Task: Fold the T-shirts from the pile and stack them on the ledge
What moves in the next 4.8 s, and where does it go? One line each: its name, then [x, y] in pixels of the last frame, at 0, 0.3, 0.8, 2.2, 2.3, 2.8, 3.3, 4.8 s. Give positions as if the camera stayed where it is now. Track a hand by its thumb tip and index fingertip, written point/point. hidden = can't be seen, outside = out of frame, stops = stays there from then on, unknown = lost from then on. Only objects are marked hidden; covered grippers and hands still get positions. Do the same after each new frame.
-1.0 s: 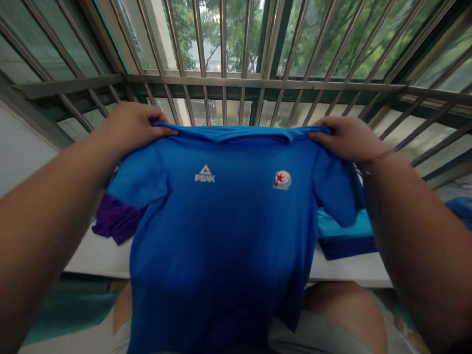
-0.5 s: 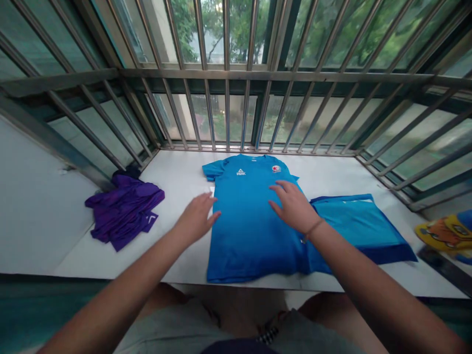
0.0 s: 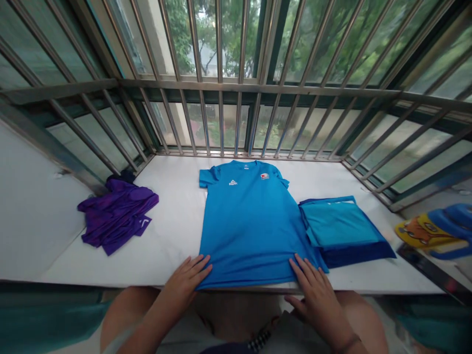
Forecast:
blue PEAK T-shirt: [251, 222] [246, 230] [242, 236] [236, 235] stops
left hand: [188, 283]/[214, 267] [165, 300]/[186, 278] [180, 308]/[187, 301] [205, 196]/[200, 190] [199, 194]/[195, 189] [184, 194]/[178, 192] [186, 194]/[180, 196] [211, 202]/[206, 193]
right hand: [291, 287]/[290, 261] [304, 298]/[286, 285] [267, 301]/[265, 300] [246, 267]/[248, 245] [244, 271]/[247, 247] [246, 286]/[249, 258] [248, 288]/[249, 261] [281, 199]/[283, 200]

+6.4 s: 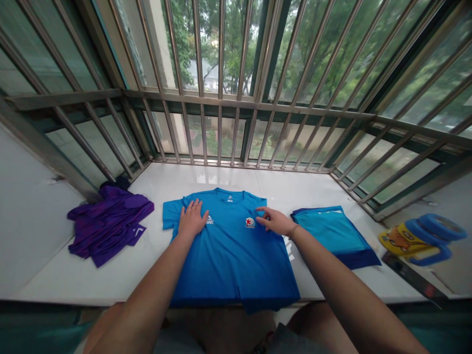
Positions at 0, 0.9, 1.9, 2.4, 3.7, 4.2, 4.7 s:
left hand: [207, 211]/[202, 201] [207, 210]/[203, 201] [207, 211]/[203, 201] [208, 211]/[204, 201] [179, 232]/[185, 229] [174, 234]/[184, 235] [203, 217]/[206, 206]
right hand: [259, 215]/[261, 211] [281, 235]/[273, 230] [254, 207]/[260, 197] [246, 210]/[252, 201] stops

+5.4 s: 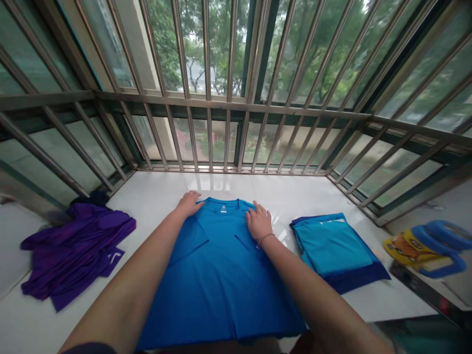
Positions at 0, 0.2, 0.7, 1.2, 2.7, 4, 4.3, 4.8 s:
blue PEAK T-shirt: [221, 265] [223, 264] [221, 266] [219, 279] [223, 273] stops
left hand: [203, 202]/[201, 195] [203, 202]/[203, 203] [203, 199]/[205, 201] [180, 249]/[180, 252] [175, 228]/[177, 229] [163, 227]/[164, 228] [171, 225]/[166, 224] [179, 233]/[169, 232]
right hand: [246, 212]/[247, 208] [246, 205]/[249, 199] [249, 203]/[247, 200] [265, 249]/[266, 251] [268, 228]/[266, 229] [272, 212]/[272, 208] [269, 213]/[267, 212] [263, 220]/[268, 219]

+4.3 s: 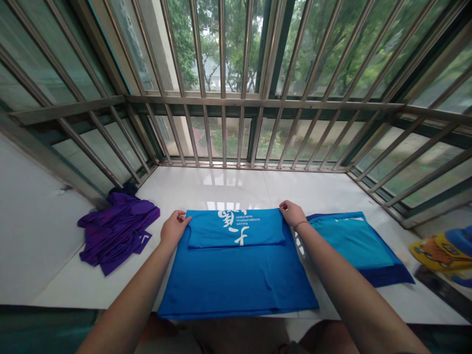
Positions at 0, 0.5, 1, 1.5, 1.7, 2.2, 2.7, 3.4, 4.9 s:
blue PEAK T-shirt: [237, 261] [234, 260] [233, 260] [233, 259] [233, 261] [233, 252] [233, 262] [232, 264] [243, 264]
left hand: [190, 216]/[184, 215] [196, 223]/[188, 221] [192, 228]/[191, 225] [186, 213]/[186, 208] [194, 216]/[194, 211] [183, 222]/[183, 222] [174, 263]/[178, 262] [169, 303]/[174, 277] [168, 266]/[165, 262]
right hand: [281, 209]/[279, 208] [275, 216]/[280, 215] [276, 220]/[277, 215] [279, 209]/[277, 204] [273, 213]/[268, 206] [290, 221]/[284, 221] [295, 266]/[286, 265] [294, 311]/[285, 288] [299, 244]/[303, 243]

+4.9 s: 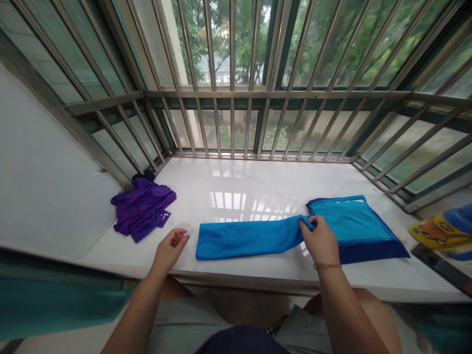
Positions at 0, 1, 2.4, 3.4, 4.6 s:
blue PEAK T-shirt: [251, 238] [218, 237] [227, 237] [309, 226] [345, 225]
left hand: [188, 234]/[184, 233] [205, 226]/[203, 227] [211, 230]/[208, 218] [204, 230]/[205, 229] [205, 230]/[204, 224]
right hand: [301, 220]/[306, 220] [226, 230]/[224, 222] [233, 244]/[232, 229] [322, 211]/[321, 211] [273, 261]/[271, 245]

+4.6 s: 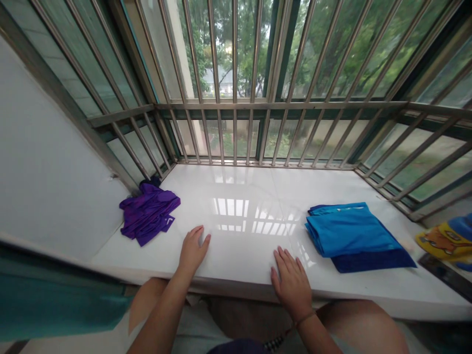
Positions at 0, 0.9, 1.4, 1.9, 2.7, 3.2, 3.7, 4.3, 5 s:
purple printed T-shirt: [148, 213] [148, 213] [148, 213] [148, 213] [149, 211] [214, 271] [222, 277] [241, 269] [252, 267]
left hand: [208, 235]/[206, 229] [208, 237]/[204, 242] [201, 241]/[199, 242] [199, 246]/[198, 244] [159, 233]/[157, 230] outside/[258, 340] unknown
right hand: [274, 268]/[272, 251] [276, 268]/[273, 252] [276, 267]/[273, 252] [277, 268]/[274, 252] [276, 269]/[273, 251] [258, 291]/[248, 272] [289, 285]/[282, 283] [343, 269]/[331, 272] [279, 253]/[280, 241]

